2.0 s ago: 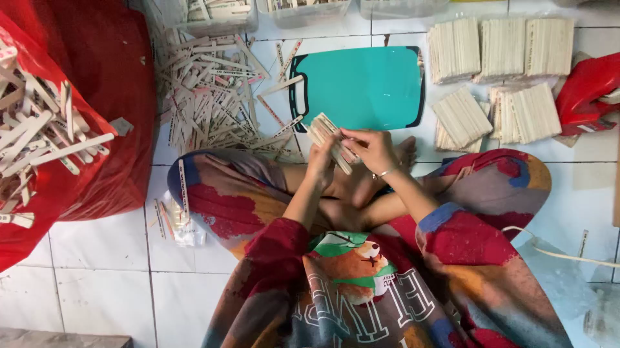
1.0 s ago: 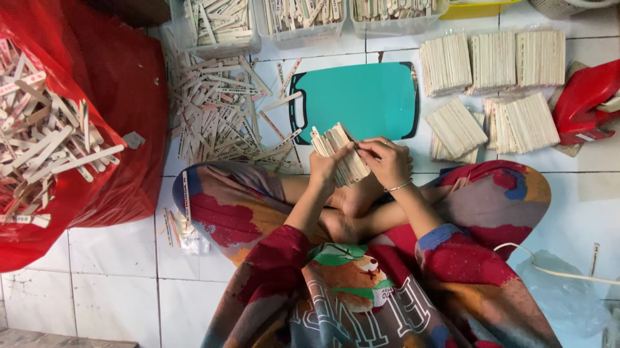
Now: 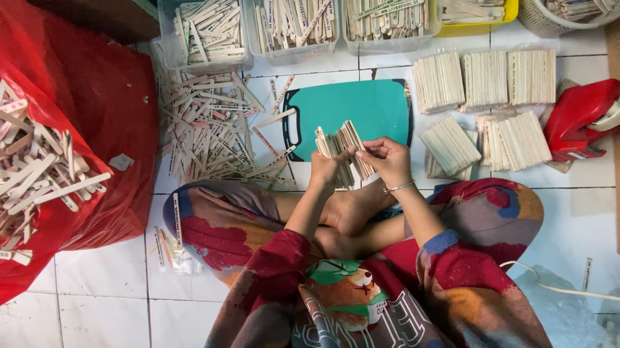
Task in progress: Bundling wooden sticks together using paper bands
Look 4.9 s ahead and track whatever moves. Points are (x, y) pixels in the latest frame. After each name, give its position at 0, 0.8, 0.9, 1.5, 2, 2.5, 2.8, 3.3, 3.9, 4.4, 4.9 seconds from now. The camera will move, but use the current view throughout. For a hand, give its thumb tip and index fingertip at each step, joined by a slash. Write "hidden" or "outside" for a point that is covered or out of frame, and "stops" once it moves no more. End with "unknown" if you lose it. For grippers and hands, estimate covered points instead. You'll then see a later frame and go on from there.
left hand: (356, 145)/(348, 146) (358, 150)/(349, 147) (357, 151)/(348, 146) (356, 151)/(345, 144) (352, 151)/(350, 149) (356, 152)/(345, 152) (354, 155)/(342, 155) (348, 150)/(345, 150) (347, 156)/(348, 157) (354, 153)/(346, 157) (354, 152)/(347, 152)
right hand: (356, 155)/(363, 143) (359, 158)/(368, 149) (358, 160)/(368, 149) (356, 165)/(366, 153) (351, 166)/(363, 152) (351, 165)/(364, 150) (355, 162)/(366, 149) (348, 169)/(365, 148) (348, 167)/(367, 146) (354, 160)/(376, 141) (349, 166)/(376, 142)

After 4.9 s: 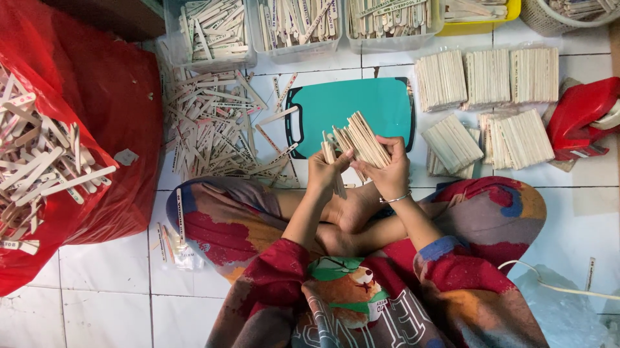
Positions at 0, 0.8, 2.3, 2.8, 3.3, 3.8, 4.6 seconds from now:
bundle of wooden sticks: (357, 147) (361, 147) (363, 140) (341, 135) (337, 132) (330, 132) (335, 133)
left hand: (356, 148)/(350, 149) (356, 154)/(351, 154) (356, 155)/(352, 147) (333, 126)/(333, 122) (327, 122)/(325, 124) (322, 124)/(331, 106) (368, 139)/(378, 118)
right hand: (351, 163)/(378, 139) (357, 158)/(382, 136) (355, 160)/(383, 132) (343, 155)/(354, 121) (339, 141)/(339, 116) (343, 144)/(339, 122) (338, 154)/(340, 128)

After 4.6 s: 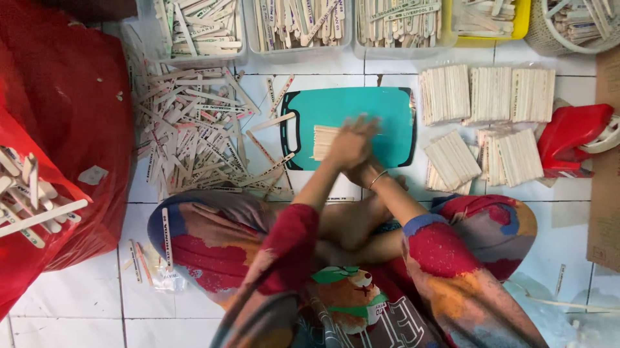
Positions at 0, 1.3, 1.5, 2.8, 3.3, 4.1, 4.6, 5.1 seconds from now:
bundle of wooden sticks: (334, 143) (370, 136) (371, 136) (361, 143) (347, 165) (356, 154) (350, 145) (347, 152)
clear plastic wrapper: hidden (324, 124) (316, 123) (307, 114) (311, 115) (313, 121) (310, 140) (319, 152)
left hand: (368, 151)/(380, 130) (320, 143)/(323, 145) (317, 143)/(319, 142) (314, 145)/(319, 139) (321, 138)/(318, 142) (326, 152)/(330, 148) (338, 163)/(343, 148) (339, 167)/(345, 141)
right hand: (337, 166)/(340, 139) (369, 160)/(375, 128) (370, 159)/(376, 127) (363, 166)/(371, 128) (355, 187)/(350, 151) (357, 175)/(362, 140) (357, 171)/(358, 134) (348, 173)/(351, 145)

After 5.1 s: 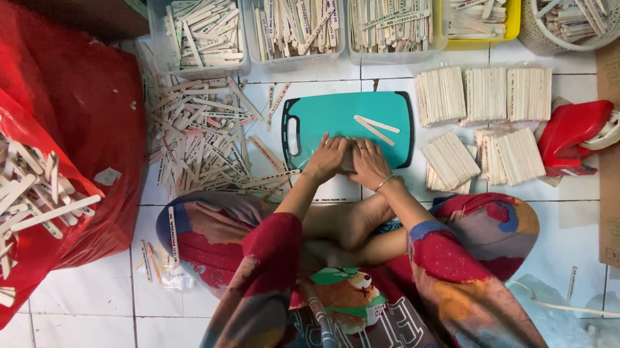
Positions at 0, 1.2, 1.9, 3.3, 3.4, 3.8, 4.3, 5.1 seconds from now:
bundle of wooden sticks: (347, 155) (339, 145) (334, 144) (330, 146) stops
clear plastic wrapper: (320, 155) (336, 145) (335, 144) (330, 146) stops
left hand: (340, 170)/(345, 144) (356, 165)/(355, 134) (354, 163)/(356, 136) (352, 165)/(351, 136) (351, 165)/(351, 135) (352, 165)/(352, 135) (351, 164)/(349, 135) (352, 163)/(343, 132)
right hand: (349, 175)/(351, 147) (361, 142)/(368, 129) (365, 152)/(366, 139) (416, 171)/(473, 139) (416, 168)/(477, 136) (423, 171)/(471, 137) (436, 164)/(479, 137) (478, 37)/(477, 22)

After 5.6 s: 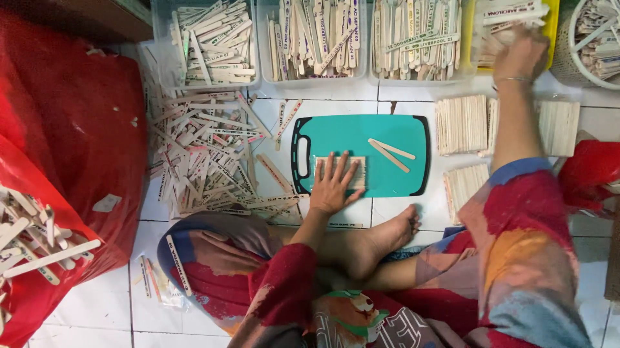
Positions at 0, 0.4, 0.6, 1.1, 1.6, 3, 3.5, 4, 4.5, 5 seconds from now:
small bunch of printed sticks: hidden hidden (343, 43) (341, 36) (342, 122) (341, 126) (341, 126) (334, 122) (338, 125) (338, 125)
printed wooden stick: hidden hidden hidden hidden (357, 105) (385, 170) (354, 184) hidden hidden hidden
printed wooden stick: hidden hidden hidden hidden hidden hidden hidden hidden (375, 171) (362, 166)
left hand: (365, 192)/(358, 159) (368, 191)/(361, 160) (368, 191)/(361, 159) (368, 192)/(360, 160) (368, 191)/(363, 161) (347, 187)/(347, 158) (352, 188)/(348, 157) (353, 190)/(348, 157) (353, 194)/(341, 156) (353, 203)/(348, 163)
right hand: (506, 52)/(516, 25) (334, 36)/(344, 34) (317, 51)/(351, 20) (342, 22)/(340, 31) (369, 128)/(366, 113) (419, 167)/(407, 166) (361, 189)/(356, 181) (349, 120)/(350, 117) (386, 177)/(387, 170) (369, 168)/(369, 167)

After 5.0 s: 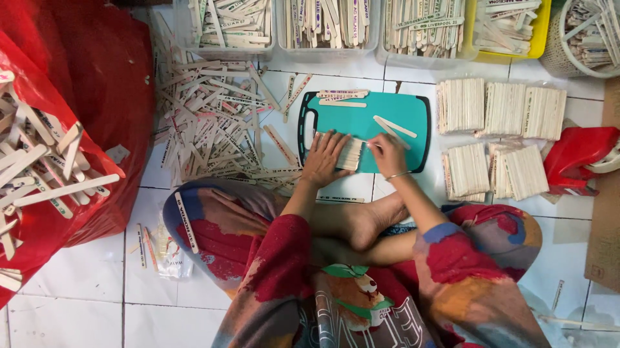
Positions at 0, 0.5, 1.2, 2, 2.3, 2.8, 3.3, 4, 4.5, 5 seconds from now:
plain wooden stick: (397, 128) (397, 128) (397, 128) (397, 128) (385, 124) (365, 152) hidden hidden hidden hidden
plain wooden stick: (390, 131) (390, 131) (390, 131) (390, 131) (384, 128) (386, 135) (388, 143) (362, 155) (360, 155) (369, 156)
left hand: (352, 176)/(350, 135) (354, 176)/(356, 138) (340, 155)/(343, 139) (345, 153)/(352, 134) (345, 154)/(353, 135) (348, 153)/(339, 126) stops
right hand: (369, 143)/(369, 141) (365, 143)/(368, 130) (370, 152)/(372, 137) (360, 152)/(366, 134) (387, 133)/(386, 127) (376, 154)/(368, 148) (388, 144)/(388, 138) (369, 157)/(366, 154) (368, 157)/(364, 157) (382, 157)/(379, 155)

